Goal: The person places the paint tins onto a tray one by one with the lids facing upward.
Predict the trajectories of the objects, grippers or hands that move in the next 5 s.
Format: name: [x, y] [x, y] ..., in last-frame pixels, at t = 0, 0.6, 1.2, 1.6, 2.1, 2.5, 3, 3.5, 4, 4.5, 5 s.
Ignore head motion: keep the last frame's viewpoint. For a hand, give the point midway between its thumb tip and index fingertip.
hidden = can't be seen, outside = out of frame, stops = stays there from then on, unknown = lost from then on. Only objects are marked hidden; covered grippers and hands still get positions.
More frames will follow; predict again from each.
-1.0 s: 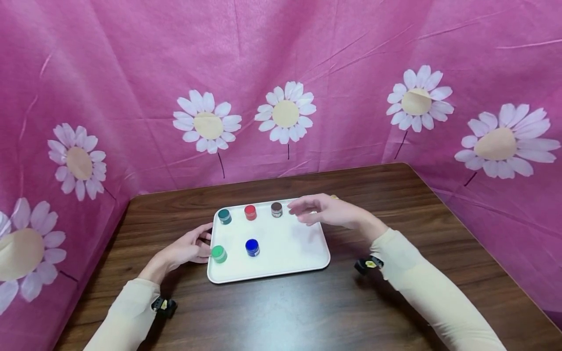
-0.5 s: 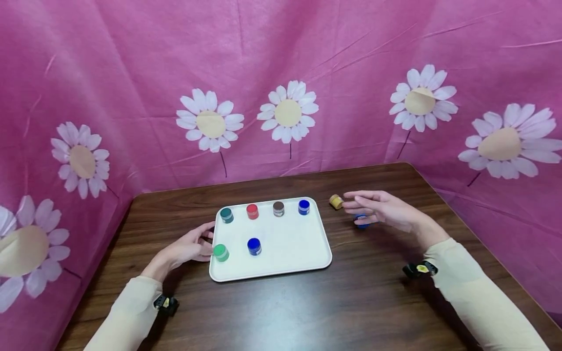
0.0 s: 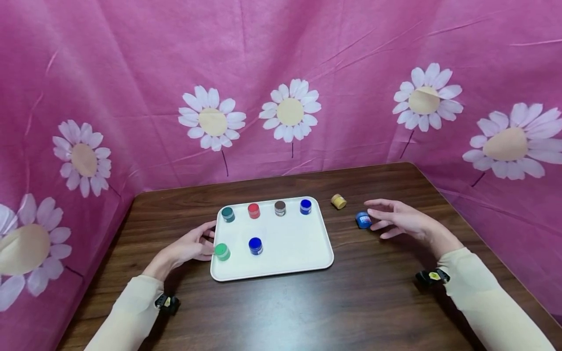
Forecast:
light blue paint tin: [363, 220] [363, 220] [362, 220] [360, 220] [362, 221] [363, 216] [353, 218] [336, 226] [311, 233] [289, 233] [285, 238]
right hand: [376, 209] [367, 215] [366, 217] [365, 220] [367, 220] [370, 215] [360, 217] [340, 226] [313, 236] [290, 237] [287, 243]

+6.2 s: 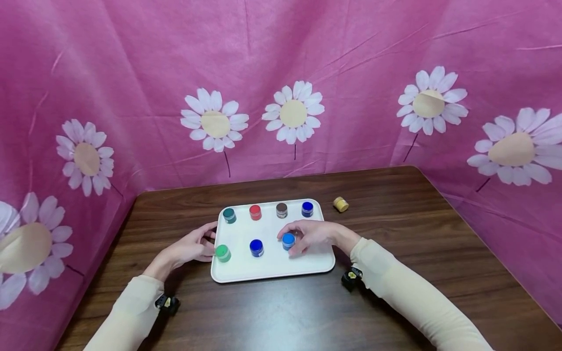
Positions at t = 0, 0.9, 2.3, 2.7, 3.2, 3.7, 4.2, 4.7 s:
yellow paint tin: [341, 205] [341, 205] [337, 205] [336, 207] [338, 208] [340, 209] [340, 211] [330, 215]
right hand: [289, 250] [302, 224] [339, 205] [339, 209] [341, 209] [344, 209] [344, 212] [333, 218]

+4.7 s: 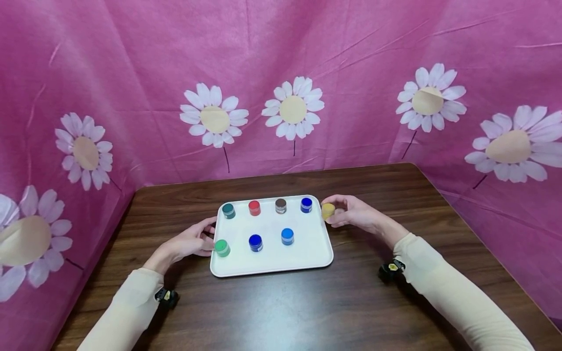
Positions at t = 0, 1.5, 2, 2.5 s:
yellow paint tin: [328, 212] [313, 233] stops
right hand: [331, 214] [315, 239] stops

